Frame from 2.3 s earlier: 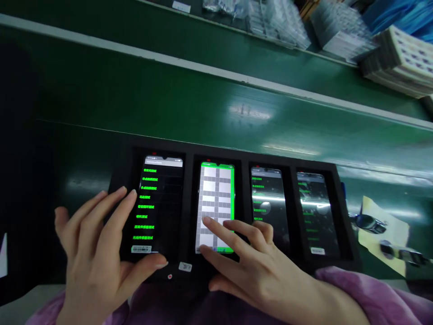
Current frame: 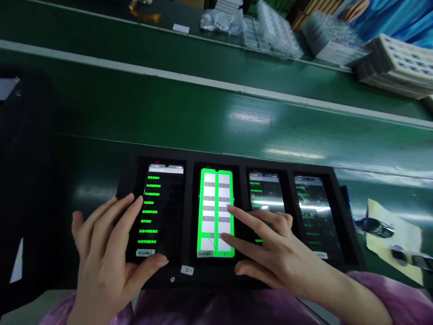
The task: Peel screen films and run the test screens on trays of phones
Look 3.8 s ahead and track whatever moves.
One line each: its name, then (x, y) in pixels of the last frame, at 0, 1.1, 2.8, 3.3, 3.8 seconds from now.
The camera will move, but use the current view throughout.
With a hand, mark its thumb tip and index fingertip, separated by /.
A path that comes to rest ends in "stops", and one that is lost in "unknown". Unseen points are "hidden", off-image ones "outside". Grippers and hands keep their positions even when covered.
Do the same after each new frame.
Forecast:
right hand: (235, 263)/(222, 237) (241, 220)/(231, 205) (269, 195)/(262, 172) (323, 201)/(304, 190) (304, 200)/(290, 188)

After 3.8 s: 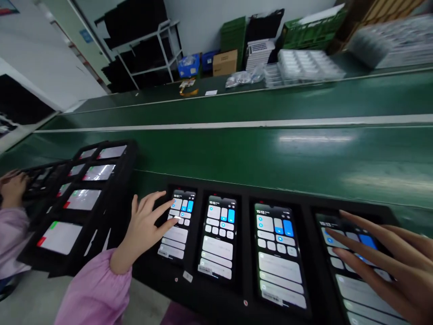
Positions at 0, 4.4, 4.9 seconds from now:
left hand: (170, 216)/(173, 203) outside unknown

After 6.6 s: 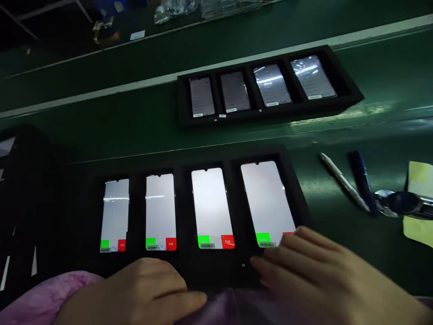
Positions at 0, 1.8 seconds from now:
left hand: (176, 301)/(203, 298) (91, 255)/(106, 253)

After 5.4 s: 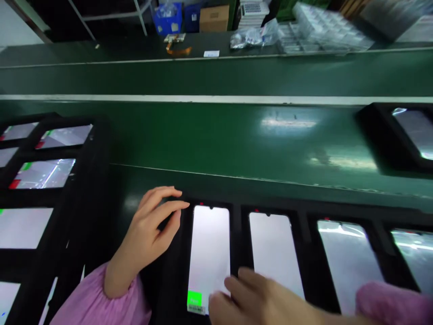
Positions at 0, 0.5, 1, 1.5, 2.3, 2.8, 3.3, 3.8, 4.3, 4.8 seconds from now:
clear screen film with barcode label: (210, 260) (215, 193) (219, 198) (218, 209) (203, 250) (207, 258) stops
left hand: (174, 208)/(186, 204) (179, 206)/(194, 200) (176, 212)/(179, 204) (184, 230)/(182, 212) (162, 301)/(174, 297) outside/(179, 320) outside/(194, 315) (234, 300)/(232, 273) (247, 295)/(256, 272) (236, 313)/(233, 316)
right hand: (221, 274)/(225, 295) (225, 196)/(234, 193) (233, 210)/(242, 208) (234, 223)/(241, 221) (218, 266)/(224, 262) outside outside outside/(408, 297) outside/(395, 317) outside

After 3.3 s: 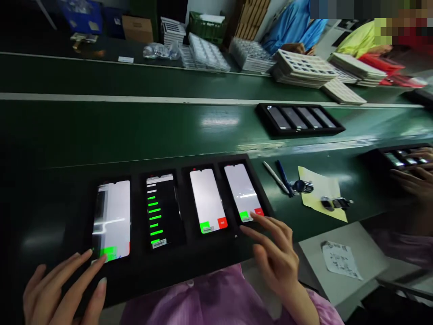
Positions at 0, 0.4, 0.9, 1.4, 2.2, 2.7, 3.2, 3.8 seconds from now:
left hand: (100, 279)/(103, 260) (138, 238)/(133, 218) (150, 232)/(156, 215) (128, 236)/(127, 240) (156, 213)/(150, 196) (103, 230)/(93, 214) (155, 237)/(155, 215) unknown
right hand: (253, 235)/(238, 225) (230, 205)/(222, 194) (226, 214)/(219, 205) (265, 197)/(260, 202) (222, 194)/(215, 186) (258, 202)/(252, 185) (224, 216)/(220, 199) (259, 228)/(250, 218)

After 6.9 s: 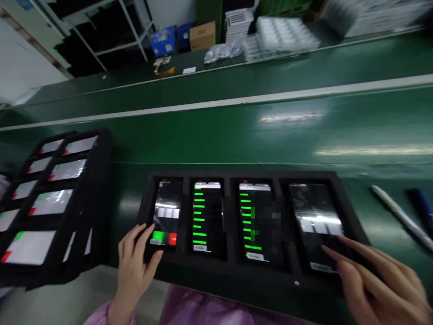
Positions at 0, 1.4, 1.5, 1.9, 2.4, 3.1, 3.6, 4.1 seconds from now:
right hand: (341, 261)/(324, 245) (348, 260)/(329, 249) (342, 255)/(327, 237) (272, 241)/(262, 222) (281, 256)/(270, 237) (279, 255)/(270, 240) (277, 253)/(270, 238) (278, 249)/(269, 239)

